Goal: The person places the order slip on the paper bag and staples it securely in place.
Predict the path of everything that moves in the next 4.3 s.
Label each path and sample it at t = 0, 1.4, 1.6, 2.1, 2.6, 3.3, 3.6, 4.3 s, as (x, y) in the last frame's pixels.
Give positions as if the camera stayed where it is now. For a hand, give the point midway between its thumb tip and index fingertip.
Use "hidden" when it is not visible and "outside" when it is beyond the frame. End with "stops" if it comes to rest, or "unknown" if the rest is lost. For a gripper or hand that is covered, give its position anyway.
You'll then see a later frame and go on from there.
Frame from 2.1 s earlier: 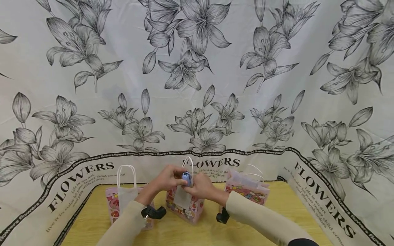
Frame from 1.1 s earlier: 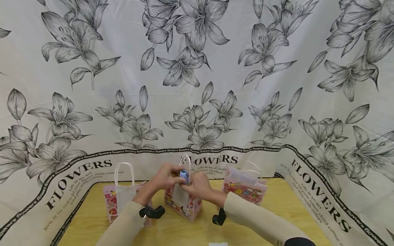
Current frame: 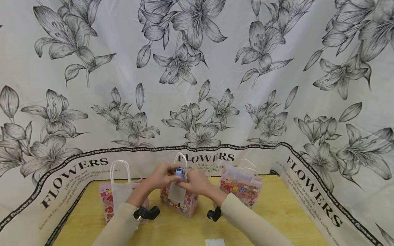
small blue stapler: (180, 174) (181, 174) (181, 175) (182, 175) (181, 177) (178, 179) (176, 179) (181, 182)
white order slip: (177, 193) (177, 194) (178, 195) (178, 196) (178, 199) (173, 199) stops
left hand: (190, 175) (191, 175) (191, 177) (192, 178) (192, 181) (188, 184) (188, 182) (183, 172)

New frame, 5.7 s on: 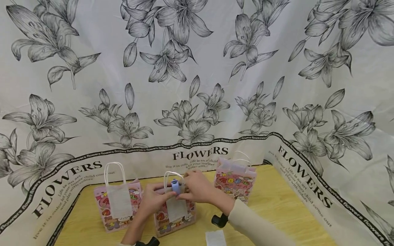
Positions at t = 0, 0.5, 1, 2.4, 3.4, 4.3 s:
small blue stapler: (176, 187) (175, 187) (172, 187) (171, 186) (167, 179) (154, 208)
pink cartoon paper bag: (175, 212) (175, 210) (173, 211) (172, 208) (171, 202) (171, 194)
white order slip: (177, 208) (176, 208) (174, 209) (173, 204) (171, 198) (172, 191)
left hand: (182, 188) (182, 187) (181, 189) (174, 183) (177, 179) (160, 200)
right hand: (184, 193) (181, 192) (183, 195) (180, 192) (185, 185) (187, 175)

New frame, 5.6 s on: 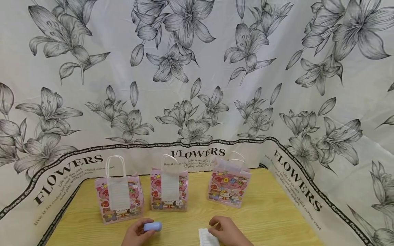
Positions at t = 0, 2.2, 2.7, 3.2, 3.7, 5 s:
small blue stapler: (153, 227) hidden (140, 233) stops
pink cartoon paper bag: (229, 184) (229, 184) (229, 184) (229, 184) (228, 183) (226, 194)
white order slip: (208, 238) (211, 231) (227, 219) (231, 186) (229, 182) (227, 190)
right hand: (216, 226) (226, 230) (234, 205) (243, 181) stops

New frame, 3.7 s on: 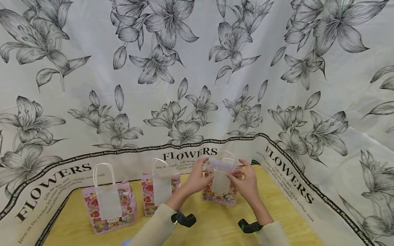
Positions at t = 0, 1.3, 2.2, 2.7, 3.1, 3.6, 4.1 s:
pink cartoon paper bag: (221, 182) (219, 194) (217, 200) (215, 203) stops
white order slip: (221, 182) (220, 190) (217, 197) (216, 200) (215, 201) (216, 200) (214, 198)
left hand: (217, 165) (217, 179) (221, 182) (221, 184) (221, 184) (213, 178) (149, 215)
right hand: (235, 175) (235, 177) (232, 186) (232, 187) stops

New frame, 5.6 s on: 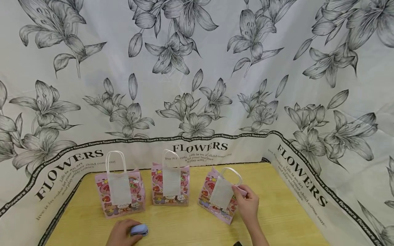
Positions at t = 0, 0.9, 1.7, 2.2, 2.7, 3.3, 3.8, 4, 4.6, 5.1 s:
small blue stapler: (139, 230) (179, 209) (205, 179) (213, 173) (214, 178) (212, 179) stops
pink cartoon paper bag: (220, 196) (213, 193) (209, 196) (210, 197) (210, 198) (209, 199) (209, 197) (208, 198) stops
white order slip: (222, 193) (214, 190) (210, 193) (210, 194) (209, 195) (207, 195) (207, 194) stops
left hand: (149, 229) (191, 209) (218, 177) (225, 174) (225, 178) (221, 183) stops
right hand: (239, 187) (231, 184) (227, 184) (226, 184) (227, 184) (223, 181) (221, 187) (220, 187) (219, 186) (217, 191)

